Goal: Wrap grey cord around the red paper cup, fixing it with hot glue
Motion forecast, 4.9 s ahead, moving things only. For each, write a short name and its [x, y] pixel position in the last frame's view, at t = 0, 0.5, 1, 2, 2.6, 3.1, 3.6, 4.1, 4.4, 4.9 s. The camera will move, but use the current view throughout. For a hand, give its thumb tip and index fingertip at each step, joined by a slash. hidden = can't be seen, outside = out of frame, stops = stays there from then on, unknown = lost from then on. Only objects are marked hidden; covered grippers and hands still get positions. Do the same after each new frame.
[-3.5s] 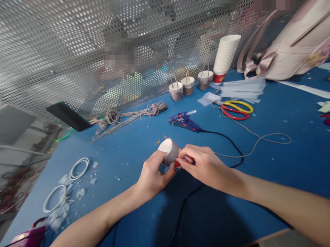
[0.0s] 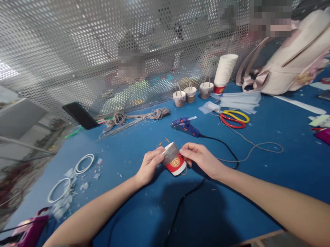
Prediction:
red paper cup partly wrapped in cord: [174, 159] [168, 153] [159, 146] [163, 144] [166, 135] [163, 135] stops
blue hot glue gun: [185, 126] [185, 126] [185, 126] [185, 124] [192, 130] [191, 143] stops
long grey cord strand: [254, 147] [256, 151] [254, 153] [204, 149] [202, 154] [193, 159] stops
left hand: [163, 154]/[164, 164] [162, 152]/[167, 153] [153, 148]/[161, 144] [165, 154]/[167, 152] [169, 140]/[169, 139] [166, 142]/[163, 145] stops
right hand: [179, 151]/[183, 157] [172, 157]/[176, 149] [165, 153]/[167, 147] [187, 130]/[189, 124] [186, 137]/[191, 141] [185, 148]/[190, 150] stops

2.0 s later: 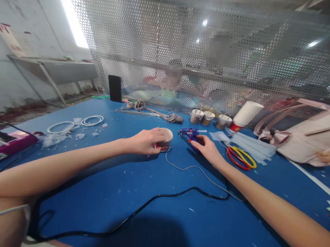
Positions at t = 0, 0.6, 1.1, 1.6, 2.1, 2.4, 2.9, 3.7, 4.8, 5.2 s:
red paper cup partly wrapped in cord: [164, 139] [172, 133] [169, 132] [169, 132] [169, 133] [169, 133] [169, 134] stops
blue hot glue gun: [192, 135] [197, 142] [191, 152] [188, 152] [188, 153] [188, 153] [190, 153] [192, 152] stops
long grey cord strand: [199, 167] [194, 171] [182, 172] stops
left hand: [162, 148]/[164, 147] [172, 138]/[172, 138] [168, 139]/[164, 141] [168, 139]/[165, 142] [168, 140]/[165, 142] [168, 140]/[166, 141] [166, 140]/[166, 141] [165, 141]/[168, 141] stops
right hand: [191, 140]/[195, 138] [188, 144]/[190, 151] [182, 152]/[185, 158] [181, 154]/[185, 159] [181, 156]/[185, 159] [182, 155]/[185, 159] [183, 155]/[186, 158] [184, 154]/[189, 160] stops

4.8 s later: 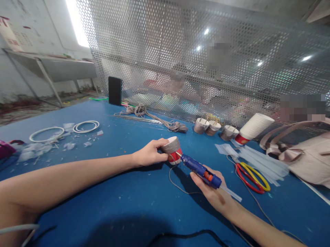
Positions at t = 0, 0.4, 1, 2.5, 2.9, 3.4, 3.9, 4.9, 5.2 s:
red paper cup partly wrapped in cord: [173, 150] [173, 149] [175, 150] [182, 166] [182, 174] stops
blue hot glue gun: [202, 172] [203, 171] [201, 154] [204, 156] stops
long grey cord strand: [187, 193] [187, 193] [203, 194] [284, 230] stops
left hand: [170, 157]/[173, 155] [169, 156]/[174, 155] [172, 158]/[174, 155] [184, 178]/[177, 180] [184, 181]/[185, 183] [184, 181]/[180, 184] [182, 181]/[177, 184] stops
right hand: [192, 173]/[198, 182] [193, 173]/[199, 181] [197, 155]/[194, 157] [192, 180]/[192, 178] [193, 178]/[194, 184] stops

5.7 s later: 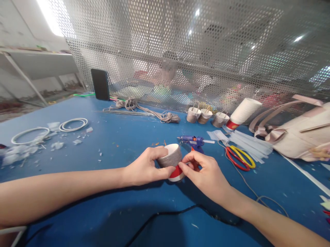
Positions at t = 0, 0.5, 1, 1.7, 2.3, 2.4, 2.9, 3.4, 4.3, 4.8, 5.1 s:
red paper cup partly wrapped in cord: [173, 162] [172, 161] [173, 161] [175, 150] [174, 156] [174, 156] [170, 147] [171, 142] [169, 142] stops
blue hot glue gun: [193, 143] [193, 143] [193, 143] [193, 143] [193, 143] [193, 143] [193, 143] [194, 144] [202, 146] [195, 158] [195, 156]
long grey cord strand: [259, 198] [259, 198] [258, 198] [260, 198] [260, 199] [260, 199] [195, 204] [203, 192] [202, 193] stops
left hand: [172, 167]/[162, 168] [170, 166]/[159, 167] [168, 161]/[167, 169] [167, 159]/[171, 159] [173, 163]/[167, 166] [172, 163]/[166, 166] [167, 153]/[166, 154] [169, 151]/[171, 149] [168, 148]/[167, 148] stops
right hand: [181, 164]/[184, 169] [182, 163]/[183, 167] [176, 170]/[181, 160] [185, 159]/[183, 163] [182, 162]/[181, 166] [183, 162]/[181, 166] [182, 233]/[174, 230] [200, 151]/[204, 151] [194, 152]/[195, 157] [185, 161]/[194, 168] [187, 159]/[194, 168]

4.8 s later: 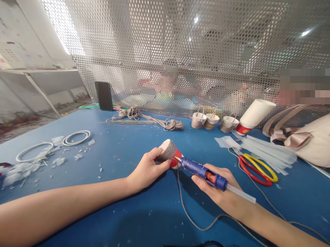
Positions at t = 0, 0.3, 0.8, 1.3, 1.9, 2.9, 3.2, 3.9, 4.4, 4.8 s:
blue hot glue gun: [204, 174] [205, 172] [204, 178] [206, 172] [209, 168] [208, 172] [203, 180] [212, 164] [217, 155] [203, 154]
right hand: [193, 177]/[203, 186] [195, 175]/[203, 185] [194, 179]/[206, 189] [196, 174]/[204, 187] [201, 173]/[198, 182] [197, 174]/[202, 190] [192, 181]/[203, 195] [203, 172]/[201, 178] [208, 157]/[210, 170] [197, 156]/[195, 155]

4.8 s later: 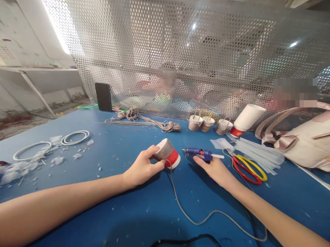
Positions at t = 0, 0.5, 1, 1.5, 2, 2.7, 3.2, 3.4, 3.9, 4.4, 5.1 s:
red paper cup partly wrapped in cord: [169, 154] [170, 149] [167, 150] [173, 174] [173, 174] [172, 176] [172, 175] [173, 174] [172, 174] [171, 177] [169, 178]
long grey cord strand: [211, 214] [212, 213] [196, 219] [204, 213] [204, 213] [203, 213] [203, 212] [203, 212] [203, 212] [271, 228] [202, 212]
left hand: [165, 162]/[165, 161] [166, 160]/[165, 161] [164, 164]/[160, 170] [169, 176]/[169, 177] [171, 178]/[170, 178] [169, 177]/[167, 178] [169, 176]/[167, 178] [169, 176]/[168, 179] [172, 176]/[166, 179] [170, 176]/[164, 180] [171, 175]/[170, 178]
right hand: [193, 156]/[192, 156] [219, 182]/[219, 179] [176, 172]/[175, 172] [184, 170]/[182, 174] [183, 170]/[185, 178] [181, 173]/[184, 181] [183, 171]/[184, 179] [182, 172]/[184, 180] [180, 173]/[183, 180] [178, 174]/[181, 182] [178, 170]/[185, 178]

